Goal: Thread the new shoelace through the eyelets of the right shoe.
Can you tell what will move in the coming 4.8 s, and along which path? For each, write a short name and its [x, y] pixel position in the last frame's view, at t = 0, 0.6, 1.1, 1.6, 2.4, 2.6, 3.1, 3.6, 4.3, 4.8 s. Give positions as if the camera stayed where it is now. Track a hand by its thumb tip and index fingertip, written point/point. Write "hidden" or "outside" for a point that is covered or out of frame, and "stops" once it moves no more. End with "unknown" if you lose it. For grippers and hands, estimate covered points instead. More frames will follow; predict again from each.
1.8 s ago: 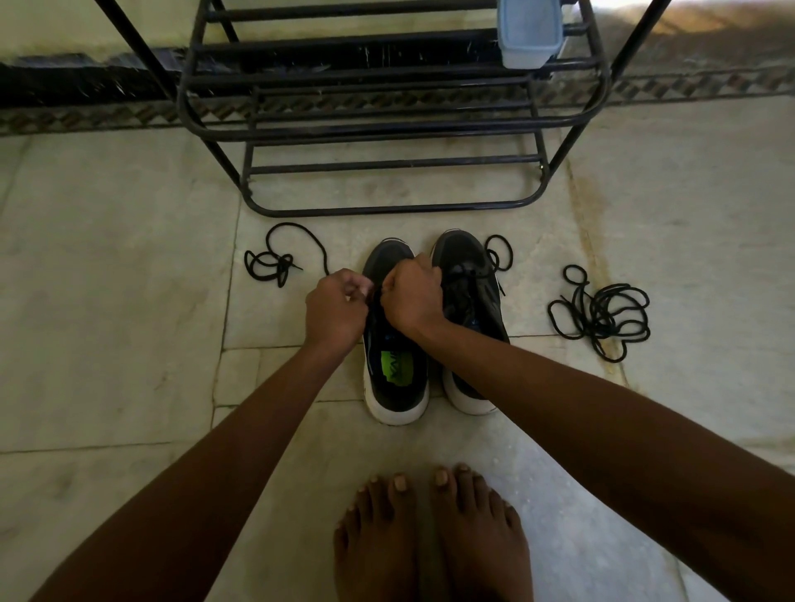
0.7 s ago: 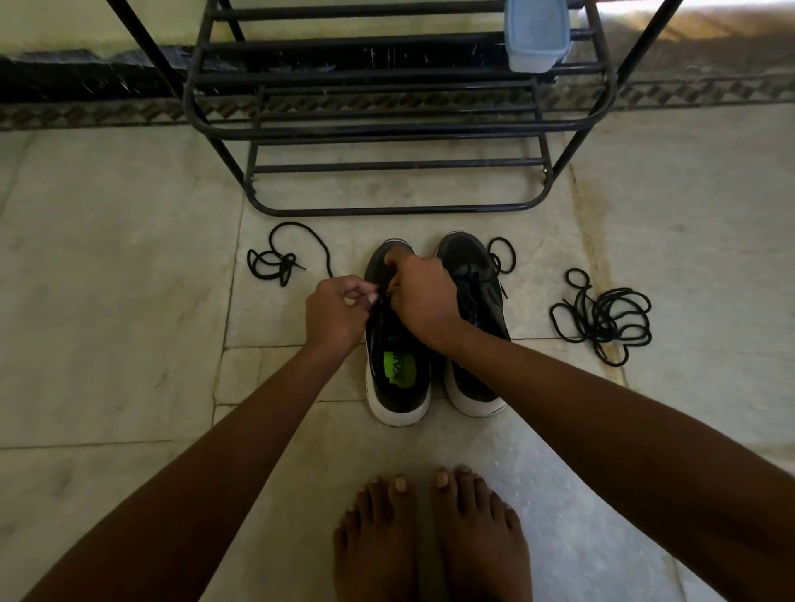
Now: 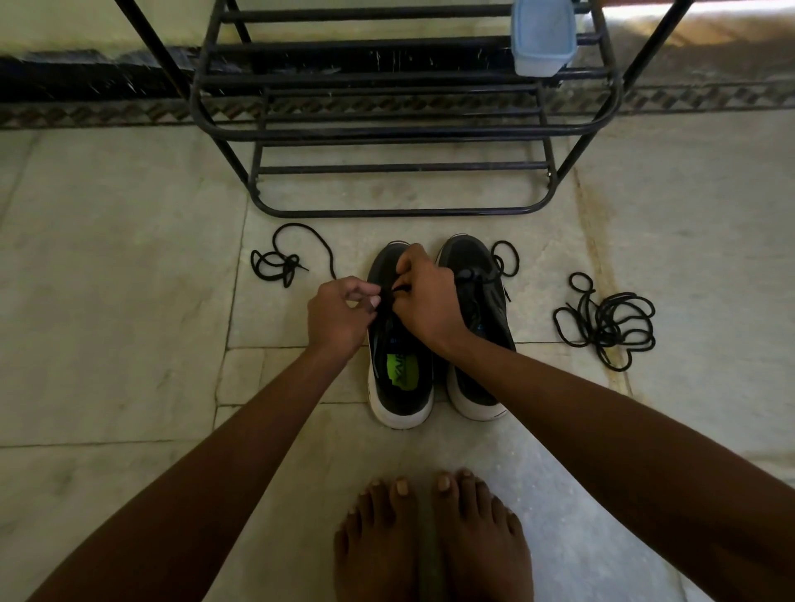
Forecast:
right hand: [404, 296]/[403, 276] [406, 294]/[398, 285] [407, 288]/[398, 276] [408, 286]/[403, 288] [412, 284]/[407, 277] [410, 284]/[405, 278] [396, 287]/[395, 281] [396, 294]/[394, 285] [395, 296]/[393, 286] [391, 298]/[388, 288]

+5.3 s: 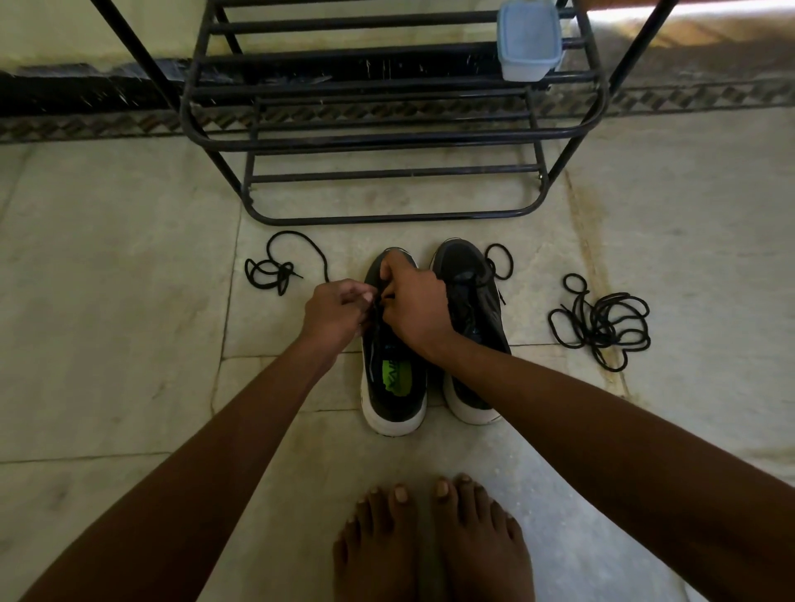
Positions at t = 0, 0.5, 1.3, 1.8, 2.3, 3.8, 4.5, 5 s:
black shoelace: [379, 298] [377, 295] [377, 295] [376, 295] [378, 295] [374, 280] [361, 284] [360, 309]
left hand: [365, 296]/[377, 294] [365, 303]/[378, 298] [363, 302]/[376, 299] [370, 295]/[372, 295] [366, 287]/[371, 291] [365, 264]/[357, 283] [331, 282]/[331, 300] [314, 316]/[313, 309]
right hand: [395, 302]/[387, 283] [397, 290]/[391, 284] [400, 293]/[387, 287] [388, 296]/[374, 274] [389, 299]/[391, 290] [395, 334]/[390, 288] [392, 333]/[386, 288] [401, 315]/[383, 285]

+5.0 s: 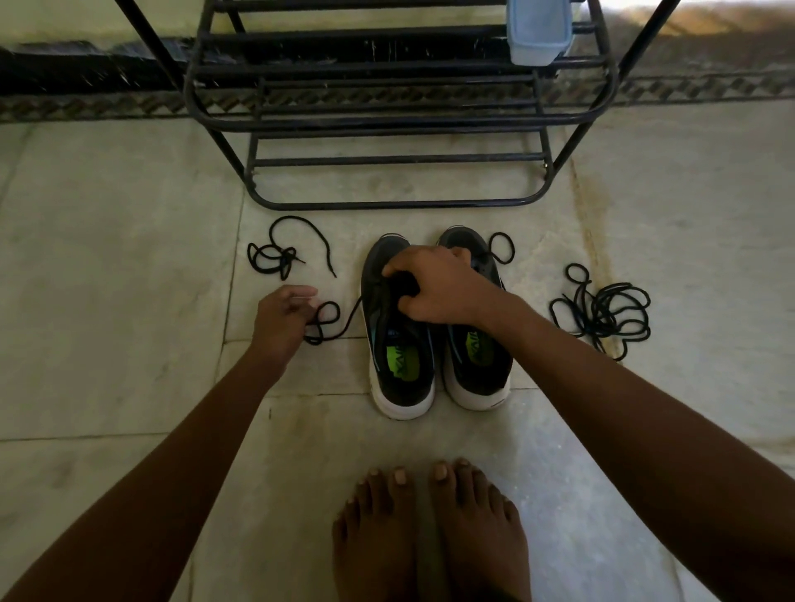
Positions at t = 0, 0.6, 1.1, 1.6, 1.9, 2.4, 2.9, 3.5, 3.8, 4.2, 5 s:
black shoelace: [363, 295] [398, 280] [403, 279] [403, 279] [402, 280] [404, 279] [385, 272] [386, 76] [372, 74] [383, 68] [378, 74]
left hand: [317, 301]/[315, 295] [310, 292]/[302, 288] [321, 304]/[328, 295] [305, 306]/[320, 289] [300, 318]/[320, 297] [323, 313]/[326, 302] [310, 227]/[323, 221] outside outside outside outside
right hand: [404, 300]/[386, 270] [524, 248]/[510, 241] [511, 286]/[507, 283] [508, 278]/[519, 273] [509, 282]/[521, 277] [490, 203]/[475, 204] [398, 144]/[390, 145] outside outside outside outside

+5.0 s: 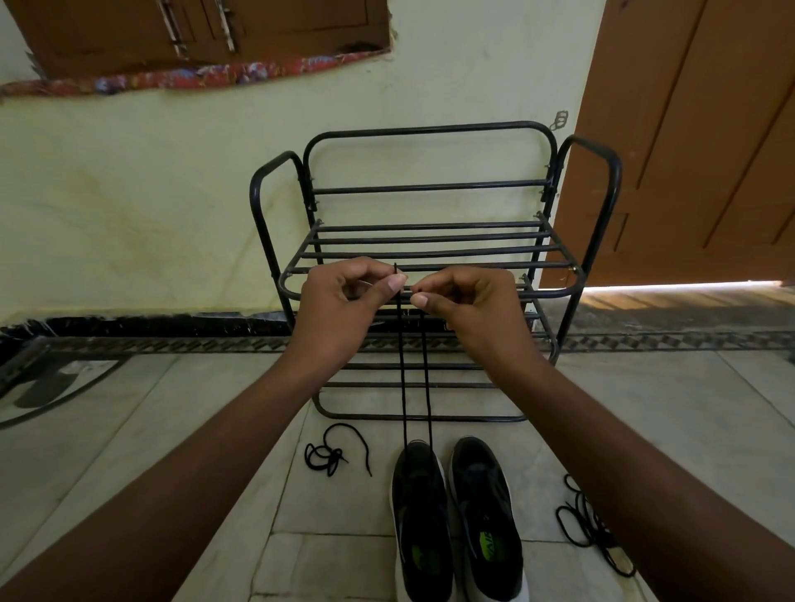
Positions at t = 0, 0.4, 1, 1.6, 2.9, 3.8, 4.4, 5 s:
black shoelace: [415, 370] [415, 370] [416, 409] [419, 481] [418, 487] [420, 485] [423, 480] [419, 430]
left hand: [395, 274]/[399, 274] [396, 269]/[396, 269] [372, 296]/[384, 299] [410, 485]/[418, 456] [409, 497]/[415, 456] [410, 503]/[416, 458] [404, 492]/[403, 458] [388, 358]/[398, 352]
right hand: [419, 296]/[417, 291] [419, 300]/[420, 297] [437, 326]/[436, 327] [438, 472]/[433, 470] [442, 467]/[438, 468] [452, 470]/[435, 471] [459, 445]/[447, 439] [456, 329]/[441, 326]

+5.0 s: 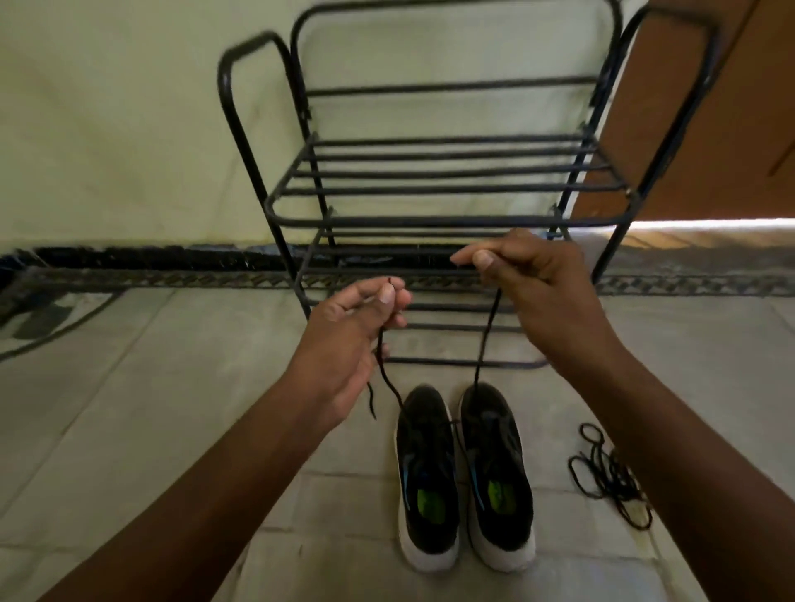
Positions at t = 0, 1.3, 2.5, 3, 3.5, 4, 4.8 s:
black shoelace: [429, 379] [424, 314] [428, 304] stops
left hand: [392, 292]/[405, 284] [407, 200]/[407, 191] [410, 188]/[405, 178] stops
right hand: [480, 257]/[460, 253] [440, 199]/[452, 174] [441, 193]/[460, 176] [444, 191]/[460, 175] [441, 187]/[461, 174] [438, 187]/[456, 173] [437, 192]/[457, 176]

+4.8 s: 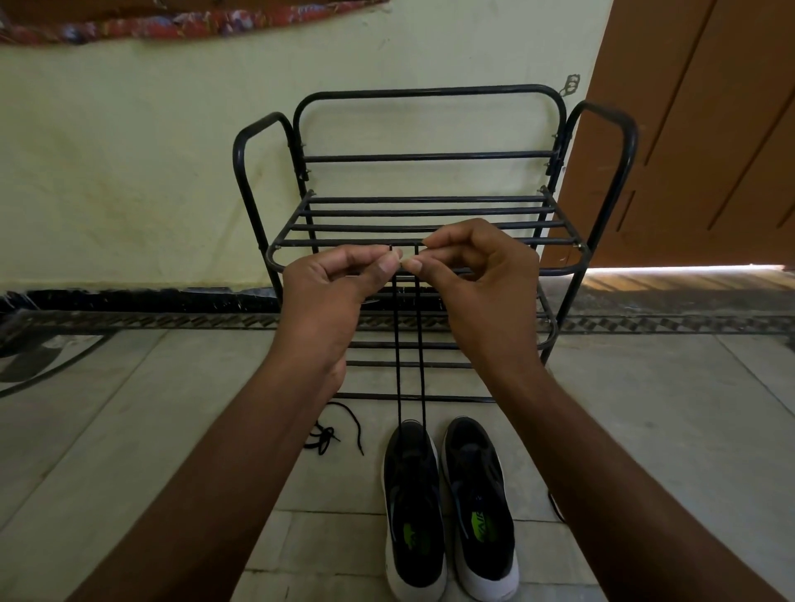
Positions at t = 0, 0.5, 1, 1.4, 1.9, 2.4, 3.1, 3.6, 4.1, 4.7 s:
black shoelace: [410, 345] [416, 447] [417, 455] [424, 458] [435, 461] [436, 469] [435, 464] [437, 472] [428, 465] [409, 469]
left hand: [394, 258]/[392, 250] [387, 383]/[388, 386] [426, 479]/[398, 479] [416, 478]/[402, 479] [480, 514]/[485, 493] [424, 456]/[415, 418] [400, 455]/[389, 434] [415, 475]/[401, 454] [399, 472]/[398, 467] [392, 473]/[395, 467]
right hand: [416, 258]/[431, 246] [442, 356]/[436, 360] [436, 463]/[426, 444] [439, 460]/[440, 456] [427, 419]/[426, 423] [421, 410]/[421, 425] [441, 391]/[434, 395] [437, 427]/[428, 428] [428, 453]/[423, 451] [407, 465]/[404, 468]

